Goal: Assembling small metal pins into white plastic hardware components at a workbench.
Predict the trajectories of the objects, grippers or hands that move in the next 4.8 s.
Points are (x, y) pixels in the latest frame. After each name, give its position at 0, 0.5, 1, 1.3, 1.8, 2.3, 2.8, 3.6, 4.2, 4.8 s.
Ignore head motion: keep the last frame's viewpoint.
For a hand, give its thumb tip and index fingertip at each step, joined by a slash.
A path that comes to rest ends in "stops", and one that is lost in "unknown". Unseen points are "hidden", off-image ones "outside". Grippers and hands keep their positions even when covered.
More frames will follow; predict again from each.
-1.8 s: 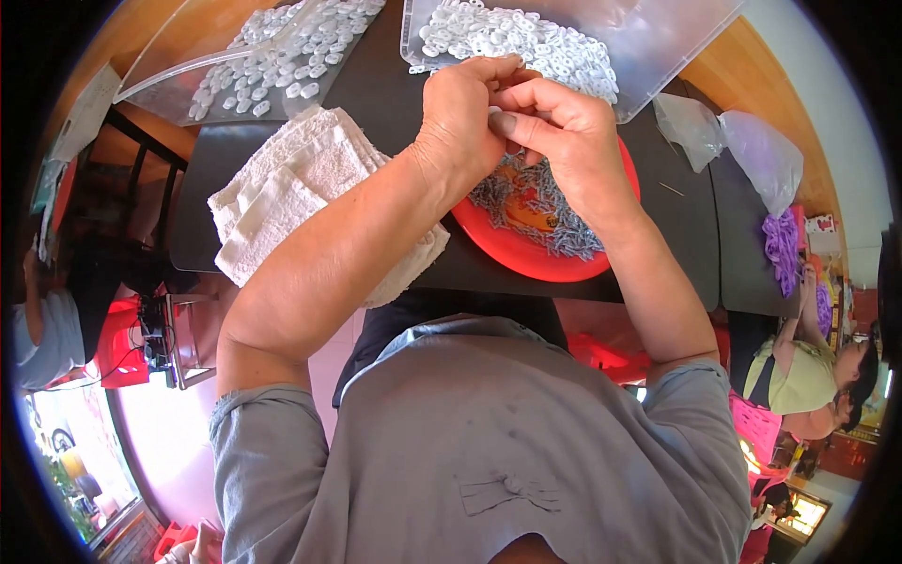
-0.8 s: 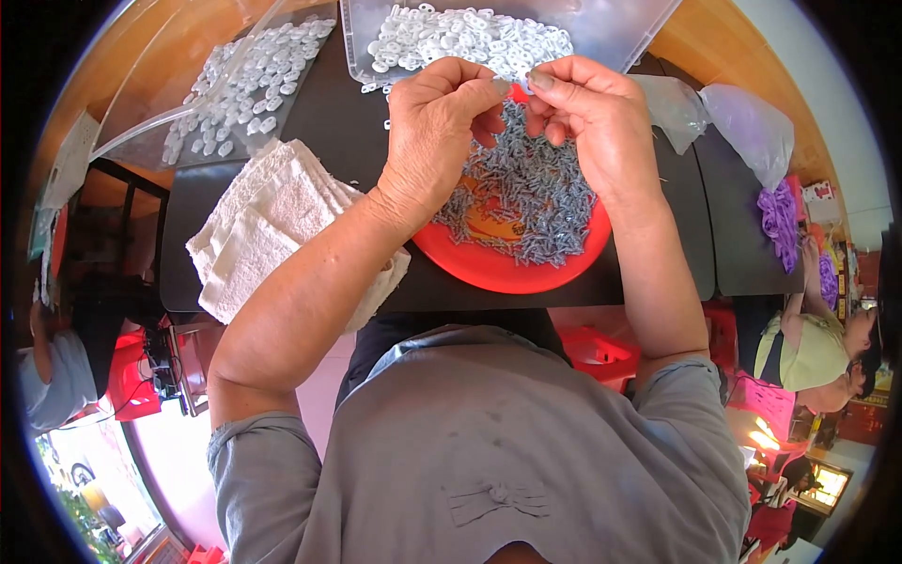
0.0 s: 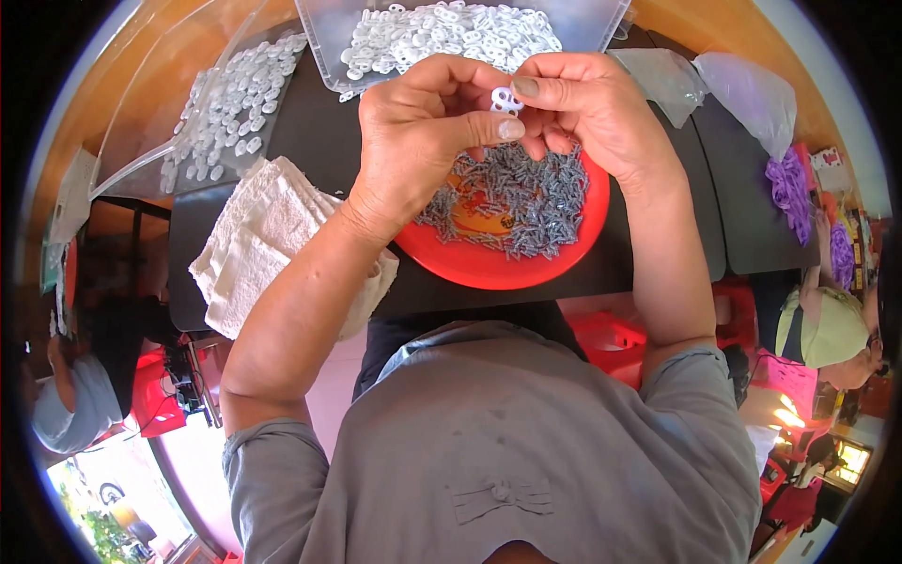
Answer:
white plastic base piece with pins: (500, 107) (500, 112) (460, 74) hidden hidden hidden hidden hidden hidden hidden
white plastic cover piece: (506, 97) (500, 106) (459, 69) hidden hidden hidden hidden hidden hidden hidden
white plastic base piece: hidden hidden hidden hidden hidden hidden hidden (510, 65) (472, 96) (469, 118)
left hand: (513, 123)/(505, 87) (513, 129)/(505, 96) (469, 81)/(451, 62) unknown
right hand: (518, 82)/(515, 107) (513, 96)/(515, 119) (495, 92)/(496, 112) (509, 151)/(511, 132) (501, 134)/(501, 129) (510, 117)/(493, 116) (508, 111)/(483, 106) (533, 81)/(508, 60) (515, 109)/(508, 95) (501, 99)/(494, 97)

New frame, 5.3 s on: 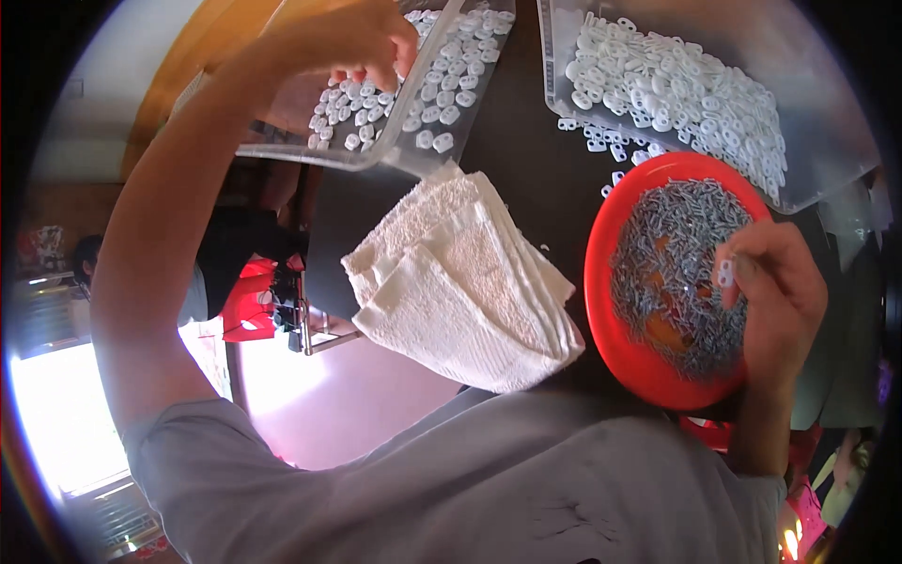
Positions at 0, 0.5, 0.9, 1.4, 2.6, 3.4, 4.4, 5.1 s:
white plastic base piece: (726, 274) (729, 261) (724, 266) (693, 289) (682, 285) stops
white oval plastic component: hidden hidden hidden (517, 25) (743, 256) (739, 253) (731, 247) (794, 298)
left hand: (389, 86)/(398, 73) (431, 120)/(442, 99) (430, 101)/(432, 83) (478, 15)/outside (733, 265)/(735, 244) (733, 268)/(735, 244) (721, 245)/(731, 233) (665, 201)/(671, 199)
right hand: (744, 262)/(743, 248) (746, 260)/(747, 252) (747, 270)/(748, 253) (701, 271)/(696, 260) (759, 273)/(751, 257) (762, 262)/(748, 246) (753, 262)/(744, 251) (799, 306)/(800, 301)

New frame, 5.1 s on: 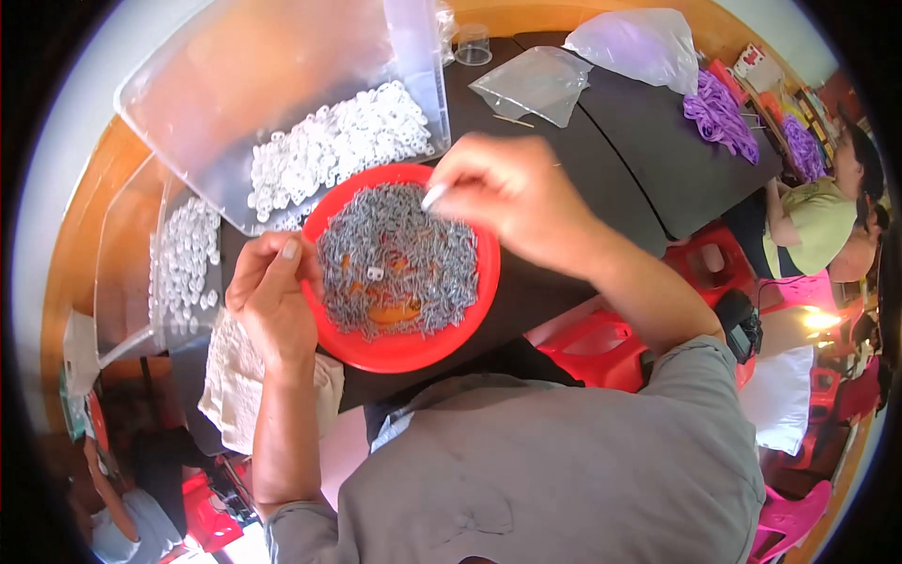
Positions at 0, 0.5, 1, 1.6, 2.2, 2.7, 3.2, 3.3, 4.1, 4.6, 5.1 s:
white plastic base piece: (375, 274) (375, 274) (375, 274) (355, 252) (330, 225) (340, 230) (337, 225) (336, 229) (323, 232) (328, 230) (337, 227)
left hand: (290, 242)/(293, 237) (248, 246)/(254, 245) (250, 231)/(253, 224) (317, 225)/(318, 232) (329, 232)/(325, 218) (350, 232)/(342, 225) (337, 227)/(338, 224) (337, 226)/(341, 224) (317, 224)/(327, 224) (330, 226)/(336, 226) (340, 225)/(345, 225)
right hand: (443, 195)/(447, 190) (411, 18)/(415, 13) (461, 3)/(461, 4) (387, 253)/(379, 246) (356, 200)/(342, 212) (342, 224)/(352, 228) (353, 215)/(354, 225) (353, 215)/(353, 225) (383, 222)/(381, 217) (389, 221)/(382, 214) (364, 202)/(355, 202)

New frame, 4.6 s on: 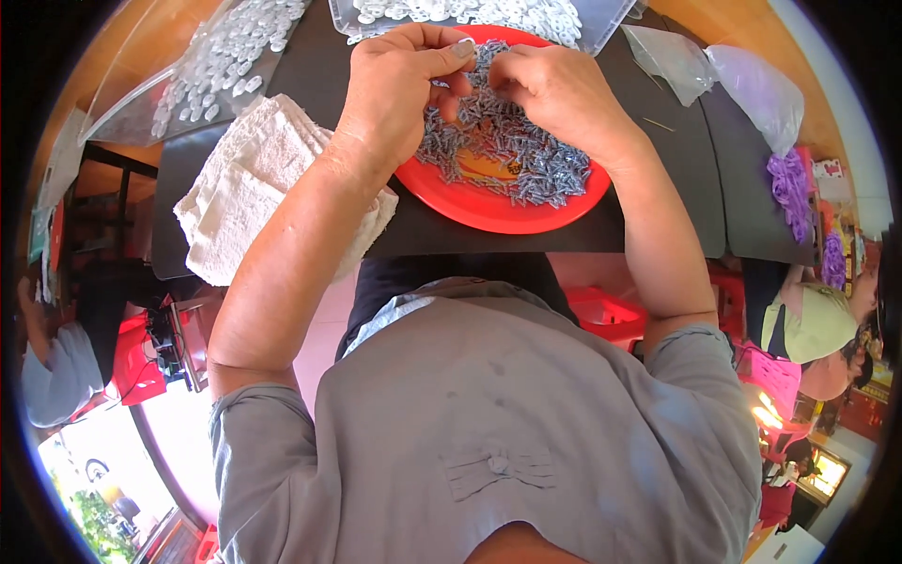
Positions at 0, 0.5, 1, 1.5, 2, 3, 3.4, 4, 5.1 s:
white plastic base piece: (471, 47) (485, 48) (488, 48) (481, 53) (495, 63) (491, 73) (493, 63) (485, 46) (483, 48)
small metal pin: hidden hidden hidden hidden (525, 92) (493, 56) (501, 44) (492, 45) hidden
left hand: (469, 46)/(469, 52) (484, 51)/(483, 56) (475, 44)/(479, 56) (470, 49)/(475, 57) (484, 63)/(488, 69) (482, 59)/(493, 69) (485, 51)/(492, 50) (475, 43)/(476, 40) (467, 43)/(465, 39)
right hand: (512, 84)/(505, 74) (526, 43)/(510, 40) (525, 51)/(513, 49) (559, 160)/(556, 145) (540, 99)/(540, 100) (518, 51)/(513, 42) (516, 48)/(512, 44) (504, 47)/(496, 48) (498, 43)/(490, 44)

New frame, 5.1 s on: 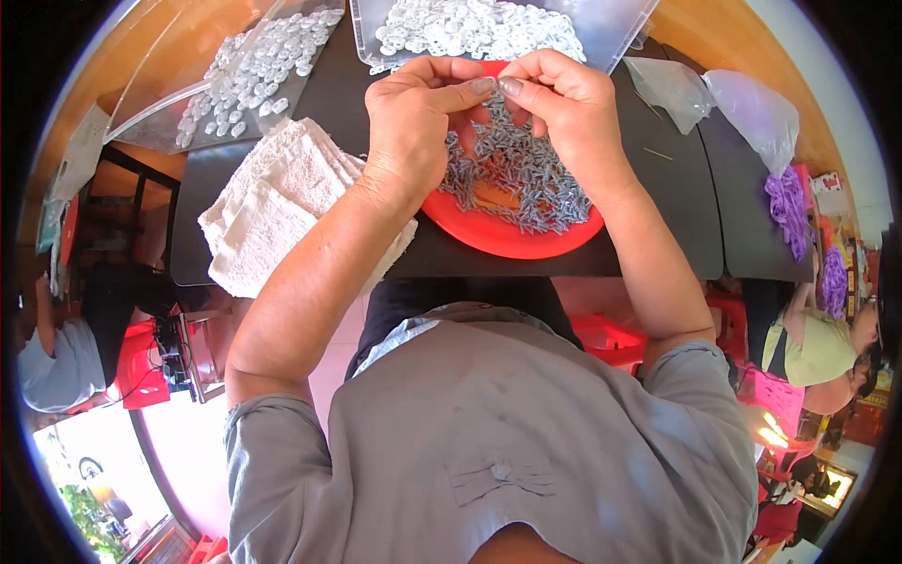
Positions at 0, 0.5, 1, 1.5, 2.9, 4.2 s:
white plastic base piece: (495, 85) (498, 82) (495, 84) (494, 85) (487, 88) (470, 78)
left hand: (480, 80)/(478, 75) (496, 84)/(495, 95) (494, 87)/(491, 96) (493, 92)/(490, 100) (481, 95)/(471, 103) (473, 78)/(471, 92)
right hand: (509, 81)/(501, 82) (516, 81)/(517, 84) (523, 85)/(517, 76) (520, 89)/(515, 82) (511, 95)/(504, 87) (540, 217)/(550, 210)

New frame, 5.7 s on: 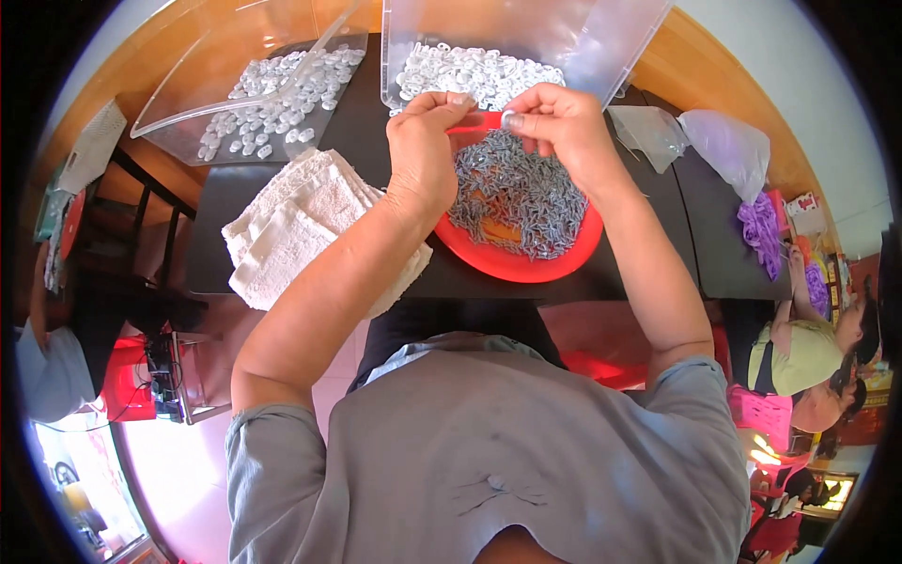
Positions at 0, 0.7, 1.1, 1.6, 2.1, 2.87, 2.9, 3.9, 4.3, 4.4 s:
white plastic base piece: (469, 102) hidden hidden hidden (544, 110) (553, 110) (553, 110) (552, 122) stops
white plastic cover piece: hidden (498, 135) (533, 117) (566, 104) (562, 108) (560, 106) (560, 107) (557, 114) stops
left hand: (465, 99)/(473, 101) (502, 81)/(518, 91) (507, 93)/(518, 101) (540, 108)/(538, 115) (537, 111)/(538, 115) (553, 111)/(550, 106) (553, 112)/(549, 105) (559, 133)/(556, 107) stops
right hand: (510, 118)/(508, 115) (507, 137)/(506, 128) (539, 124)/(534, 121) (578, 101)/(565, 108) (576, 103)/(562, 110) (576, 106)/(563, 111) (576, 107)/(563, 112) (570, 108)/(558, 124) stops

